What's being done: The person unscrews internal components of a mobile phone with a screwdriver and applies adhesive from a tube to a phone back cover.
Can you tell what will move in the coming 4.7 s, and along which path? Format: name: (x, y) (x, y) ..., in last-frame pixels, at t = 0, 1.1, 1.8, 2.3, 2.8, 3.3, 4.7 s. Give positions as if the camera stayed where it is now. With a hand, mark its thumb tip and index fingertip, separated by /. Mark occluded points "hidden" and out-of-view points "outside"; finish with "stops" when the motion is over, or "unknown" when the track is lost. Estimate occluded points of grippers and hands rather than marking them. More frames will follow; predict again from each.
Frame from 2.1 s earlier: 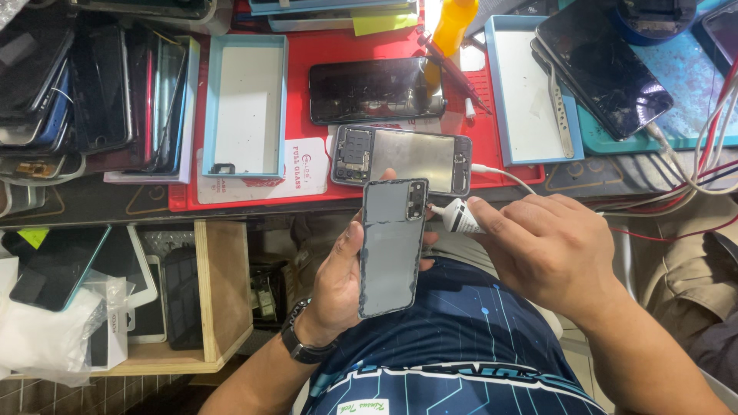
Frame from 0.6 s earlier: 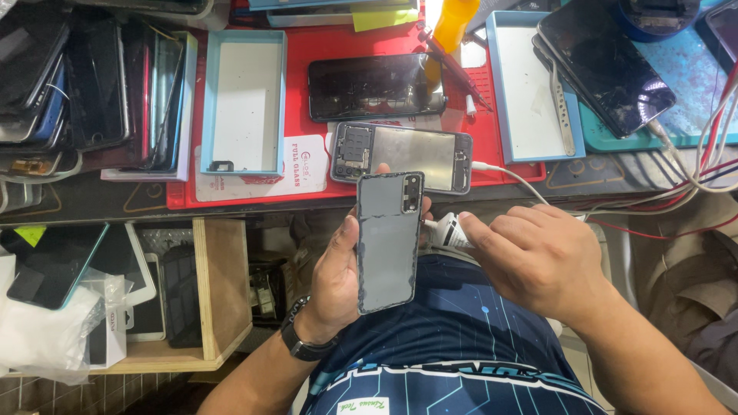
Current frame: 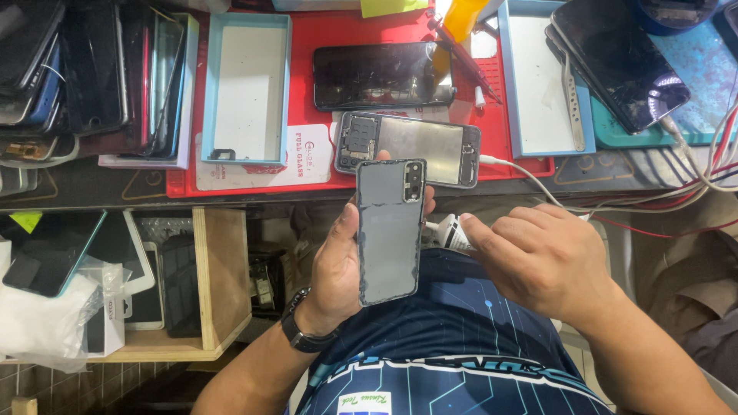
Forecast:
gray phone back cover: (390, 231) (378, 220) (373, 218) (368, 214) (363, 211) (360, 208) (357, 195)
white adhesive tube: (455, 234) (446, 245) (442, 248) (439, 254) (436, 260) (434, 264) (419, 268)
left hand: (347, 203)/(391, 157) (331, 194)/(377, 149) (327, 193)/(365, 146) (320, 193)/(354, 142) (312, 190)/(345, 135) (306, 188)/(340, 134) (303, 178)/(347, 130)
right hand: (480, 240)/(463, 218) (473, 257)/(452, 230) (470, 255)/(448, 233) (468, 263)/(445, 238) (464, 266)/(442, 243) (466, 280)/(443, 248) (445, 279)/(425, 252)

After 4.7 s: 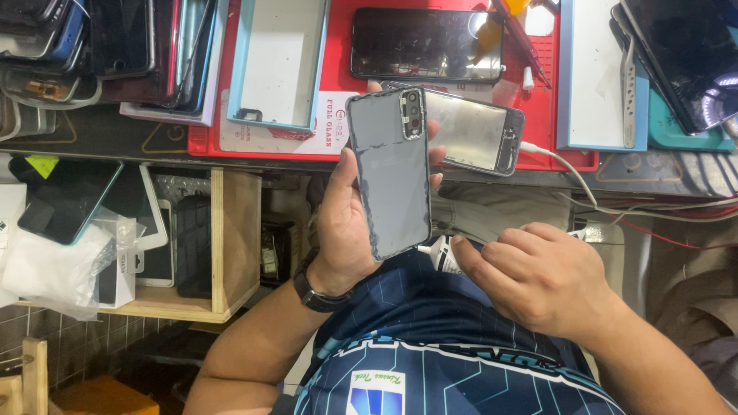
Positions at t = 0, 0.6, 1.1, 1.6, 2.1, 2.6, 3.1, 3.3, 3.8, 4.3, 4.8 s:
gray phone back cover: (392, 172) (388, 168) (396, 168) (396, 169) (403, 172) (406, 177) (411, 182) (409, 183) (410, 186) stops
white adhesive tube: (447, 255) (448, 253) (437, 258) (431, 260) (426, 264) (423, 263) (423, 258) (422, 255) (421, 259) (420, 251) (420, 244)
left hand: (340, 147)/(388, 100) (334, 146)/(370, 92) (345, 147)/(381, 92) (346, 146)/(381, 95) (351, 149)/(393, 100) (359, 155)/(411, 112) (365, 159)/(423, 122) (363, 159)/(415, 117) (364, 160)/(411, 114) (363, 164)/(411, 116) (361, 166)/(408, 115)
right hand: (473, 270)/(456, 240) (473, 256)/(455, 237) (463, 268)/(445, 244) (458, 270)/(440, 246) (457, 280)/(436, 250) (453, 274)/(434, 249) (454, 272)/(434, 242) (452, 268)/(433, 239) (450, 268)/(430, 243) (452, 263)/(431, 235) (458, 259)/(431, 227)

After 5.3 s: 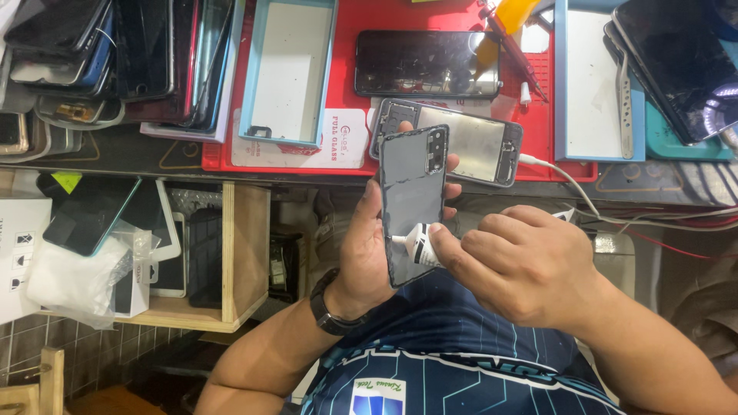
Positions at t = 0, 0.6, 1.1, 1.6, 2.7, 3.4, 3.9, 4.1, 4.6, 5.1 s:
gray phone back cover: (413, 204) (416, 206) (419, 206) (417, 207) (421, 220) (425, 221) (425, 220) (422, 218) (418, 204) (413, 204)
white adhesive tube: (424, 246) (427, 236) (428, 228) (429, 221) (439, 203) (456, 183) (445, 194) (439, 198) (428, 219) (422, 238)
left hand: (366, 178)/(410, 129) (371, 184)/(418, 134) (373, 185)/(421, 138) (370, 186)/(419, 139) (381, 193)/(429, 146) (385, 195)/(430, 148) (386, 191)/(430, 145) (382, 185)/(431, 140) (374, 179)/(419, 131) (366, 177)/(409, 128)
right hand: (459, 265)/(435, 230) (463, 255)/(437, 220) (468, 247)/(441, 210) (465, 235)/(442, 201) (471, 202)/(451, 177) (488, 188)/(472, 163) (474, 196)/(454, 171) (472, 201)/(453, 176) (465, 225)/(443, 200) (458, 251)/(435, 220)

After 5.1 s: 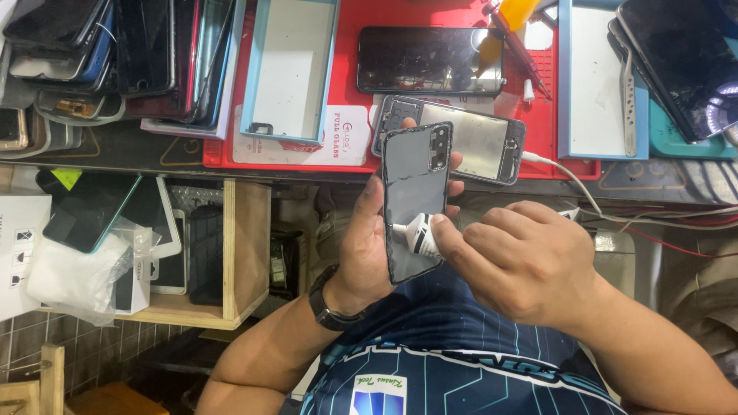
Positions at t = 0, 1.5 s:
white adhesive tube: (424, 236) (467, 208)
right hand: (461, 250)/(438, 219) (490, 228)/(486, 189)

